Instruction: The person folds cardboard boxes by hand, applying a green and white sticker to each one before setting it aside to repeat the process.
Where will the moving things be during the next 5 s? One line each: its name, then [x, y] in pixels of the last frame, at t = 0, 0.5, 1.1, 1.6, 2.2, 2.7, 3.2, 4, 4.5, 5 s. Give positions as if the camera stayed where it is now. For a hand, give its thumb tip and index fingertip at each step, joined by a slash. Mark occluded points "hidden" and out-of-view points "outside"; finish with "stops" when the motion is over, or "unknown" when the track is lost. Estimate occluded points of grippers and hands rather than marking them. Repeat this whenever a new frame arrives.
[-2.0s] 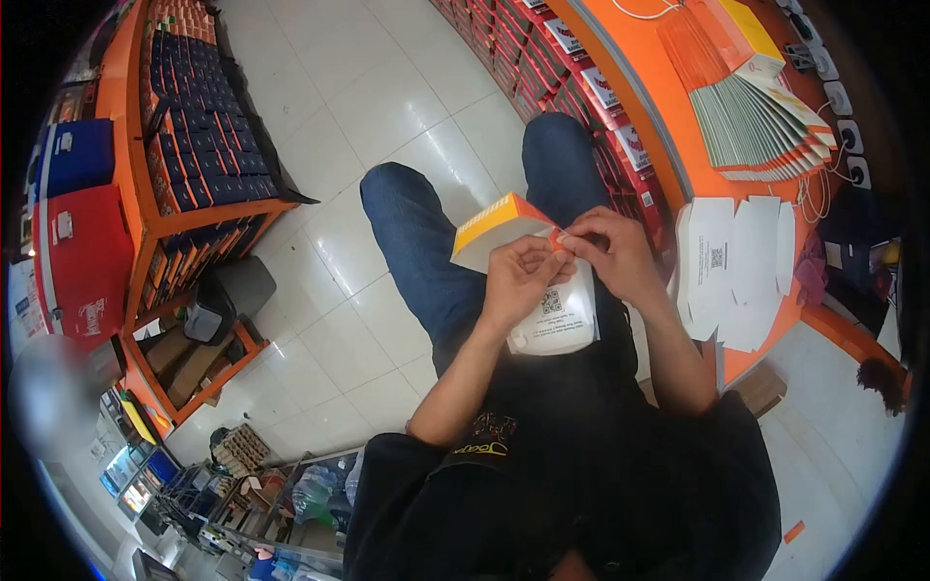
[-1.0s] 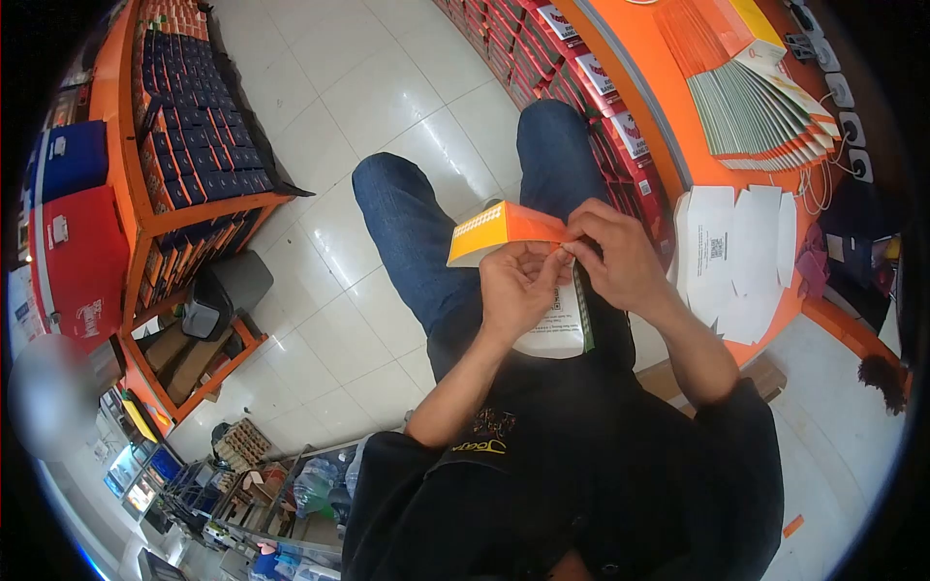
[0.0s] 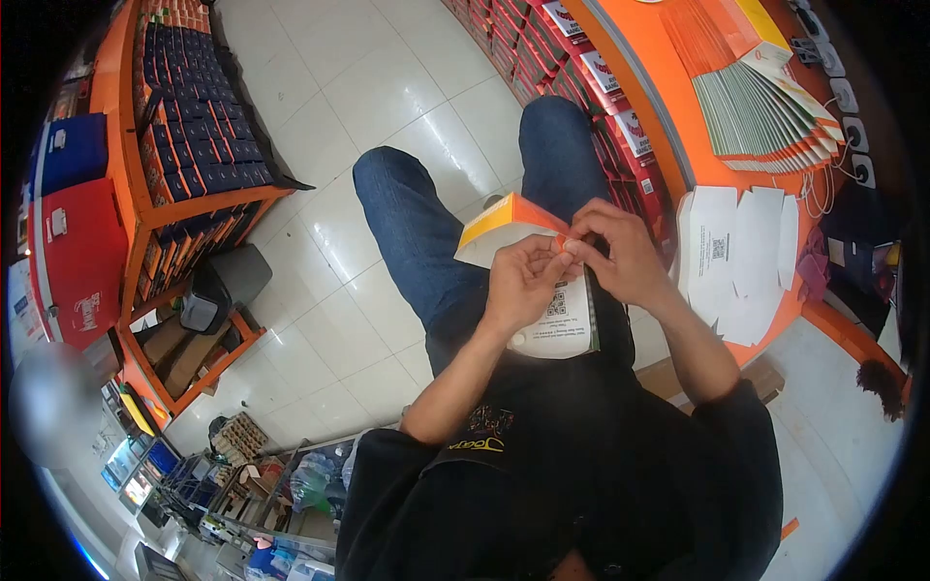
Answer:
orange, yellow and green cardboard box: [538, 270] [538, 273] [526, 276] [530, 281] [517, 286] [528, 302] [532, 308] [538, 322] stops
left hand: [568, 254]/[571, 250] [566, 254]/[567, 250] [551, 264]/[561, 261] [553, 256]/[561, 236] [543, 261]/[545, 239] [539, 258]/[534, 233] [543, 252]/[545, 246] [556, 273]/[560, 260] [556, 278]/[564, 273] [553, 281]/[556, 272]
right hand: [575, 246]/[579, 238] [577, 252]/[581, 246] [572, 238]/[584, 224] [572, 246]/[572, 235] [560, 262]/[555, 257] [566, 256]/[563, 251] [559, 255]/[560, 252] [573, 269]/[558, 279] [570, 280]/[563, 283] [567, 276]/[565, 276]

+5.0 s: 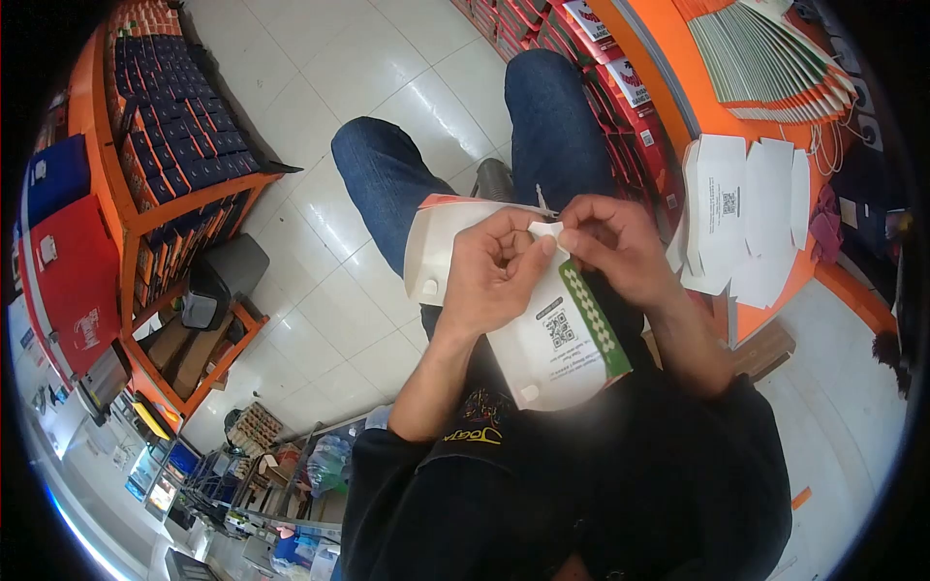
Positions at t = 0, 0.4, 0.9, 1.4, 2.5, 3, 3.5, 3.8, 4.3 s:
orange, yellow and green cardboard box: [532, 298] [517, 256] [520, 270] [524, 267] [523, 262] [529, 278] [530, 295] [539, 285] [538, 277]
left hand: [548, 243]/[551, 232] [540, 235]/[533, 203] [533, 259]/[528, 215] [533, 247]/[500, 200] [531, 238]/[549, 217] [535, 238]/[547, 210] [535, 250]/[560, 227] [542, 249]/[561, 224] [539, 275]/[559, 262]
right hand: [563, 237]/[561, 237] [556, 242]/[558, 226] [551, 255]/[550, 233] [554, 257]/[554, 237] [551, 231]/[546, 206] [552, 234]/[550, 207] [553, 251]/[556, 239] [560, 257]/[567, 246] [564, 271]/[572, 261]

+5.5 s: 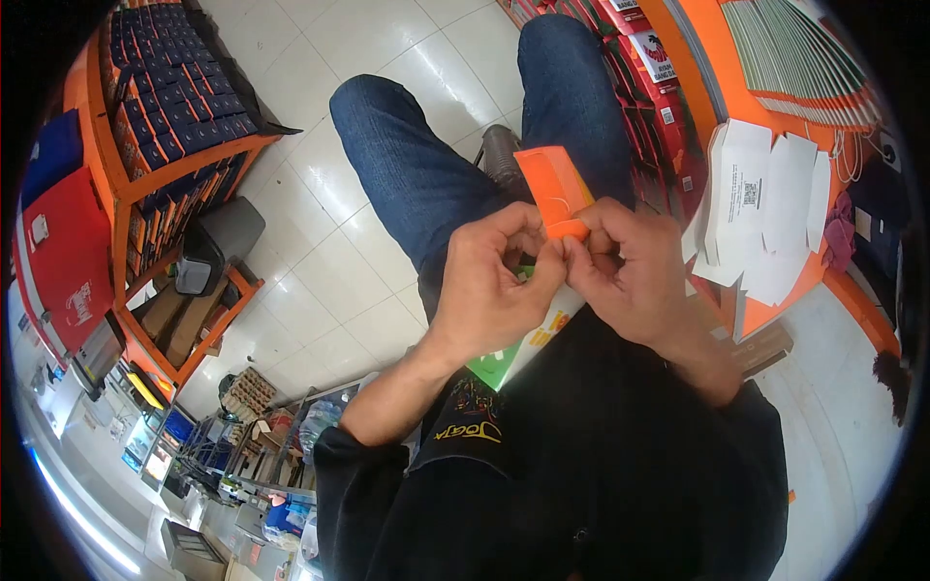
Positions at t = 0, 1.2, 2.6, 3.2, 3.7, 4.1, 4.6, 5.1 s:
orange, yellow and green cardboard box: [549, 269] [576, 260] [550, 230] [529, 225] [545, 175] [582, 71] [476, 154] [536, 210]
left hand: [558, 244]/[563, 234] [593, 256]/[607, 236] [585, 212]/[592, 195] [559, 198]/[564, 174] [562, 184]/[567, 159] [549, 168]/[520, 161] [384, 94]/[388, 87] [481, 100]/[512, 116]
right hand: [570, 247]/[583, 240] [620, 171]/[632, 177] [618, 193]/[622, 148] [590, 196]/[591, 177] [602, 143]/[609, 132] [613, 65]/[632, 43] [622, 59]/[576, 4] [563, 45]/[539, 106]

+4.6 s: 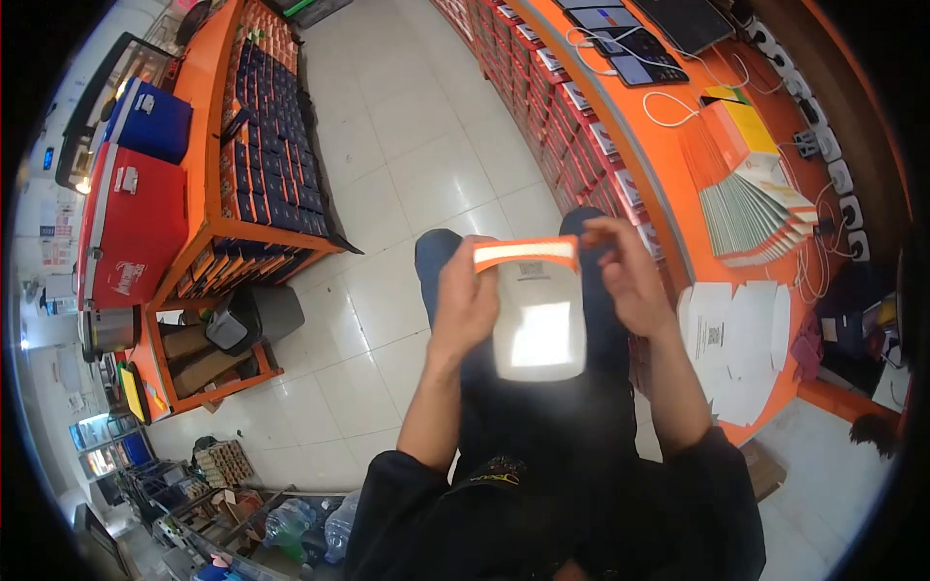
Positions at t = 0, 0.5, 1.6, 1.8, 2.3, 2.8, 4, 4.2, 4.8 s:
orange, yellow and green cardboard box: [536, 302] [559, 343] [551, 313] [553, 328] [581, 328] [759, 100] [769, 184] stops
flat printed cardboard box blank: [734, 347] [734, 347] [734, 347] [734, 347] [734, 347] [734, 347] [730, 336] [736, 338] [757, 338]
left hand: [494, 258]/[496, 255] [541, 273]/[554, 285] [521, 295]/[534, 292] [526, 319]/[540, 319] [559, 339]/[559, 337] [780, 137]/[774, 130] [743, 276]/[774, 259] [695, 378]/[714, 356] [763, 368]/[754, 345]
right hand: [607, 261]/[596, 229] [588, 245]/[569, 281] [579, 297]/[571, 299] [588, 314]/[581, 333] [633, 350]/[633, 327] [778, 335]/[795, 319] [764, 346]/[789, 348] [762, 346]/[790, 346] [811, 368]/[812, 371]

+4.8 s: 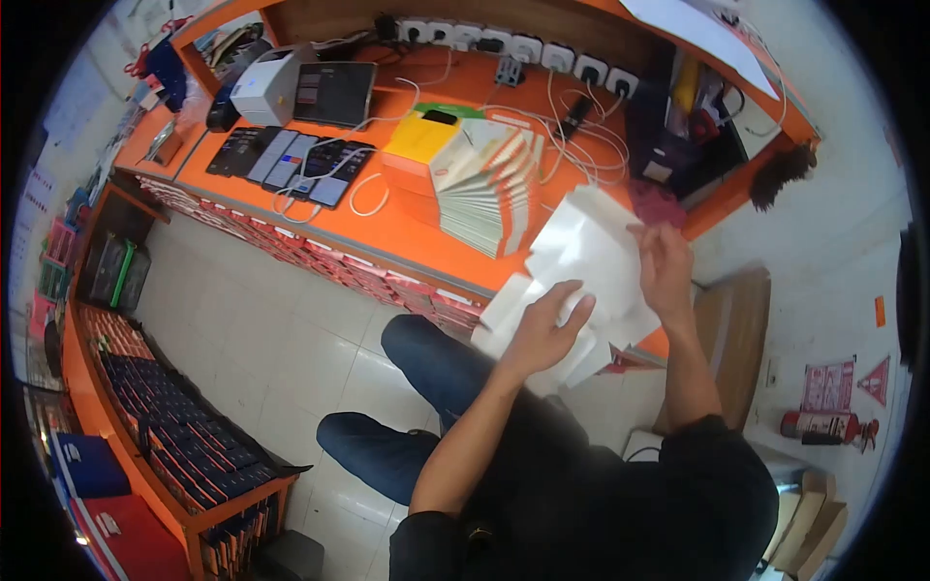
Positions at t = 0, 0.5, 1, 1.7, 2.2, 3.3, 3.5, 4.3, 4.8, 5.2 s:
flat printed cardboard box blank: [564, 290] [533, 331] [526, 332] [464, 303] [310, 411] [365, 426] [369, 425] [358, 423] [360, 421] [404, 404]
left hand: [594, 303]/[579, 288] [570, 273]/[561, 289] [584, 285]/[575, 297] [414, 328]/[403, 313] [291, 449]/[294, 424] [349, 429]/[343, 426] [350, 430]/[346, 423] [352, 427]/[338, 420] [319, 443]/[308, 426] [459, 442]/[453, 444]
right hand: [646, 241]/[648, 243] [603, 264]/[607, 255] [598, 299]/[596, 285] [608, 254]/[621, 231] [342, 435]/[317, 427] [347, 417]/[344, 414] [347, 414]/[345, 414] [357, 425]/[353, 418] [371, 410]/[378, 407] [443, 414]/[450, 410]

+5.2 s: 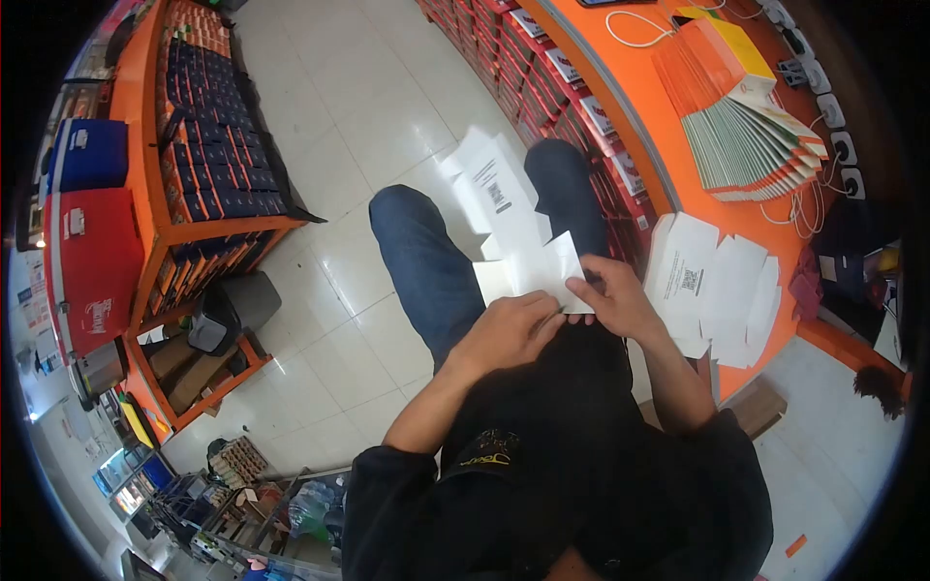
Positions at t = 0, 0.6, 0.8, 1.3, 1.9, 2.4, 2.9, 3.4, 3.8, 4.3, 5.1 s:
flat printed cardboard box blank: [516, 235] [481, 256] [482, 248] [488, 227] [491, 293] [513, 245] [483, 259] [483, 254] [488, 262] [478, 262] [476, 263]
left hand: [558, 322]/[548, 319] [545, 316]/[550, 315] [544, 313]/[548, 313] [551, 311]/[550, 310] [559, 284]/[560, 276] [581, 334]/[579, 329] [562, 322]/[571, 320] [567, 319]/[570, 314] [572, 320]/[573, 315] [574, 322]/[577, 318] [571, 318]/[572, 310]
right hand: [569, 283]/[572, 283] [573, 306]/[578, 309] [569, 306]/[570, 309] [580, 286]/[573, 286] [580, 285]/[572, 284] [590, 298]/[589, 300] [580, 313]/[584, 314] [577, 306]/[582, 308] [586, 312]/[587, 302] [584, 315]/[587, 304] [577, 309]/[578, 305]

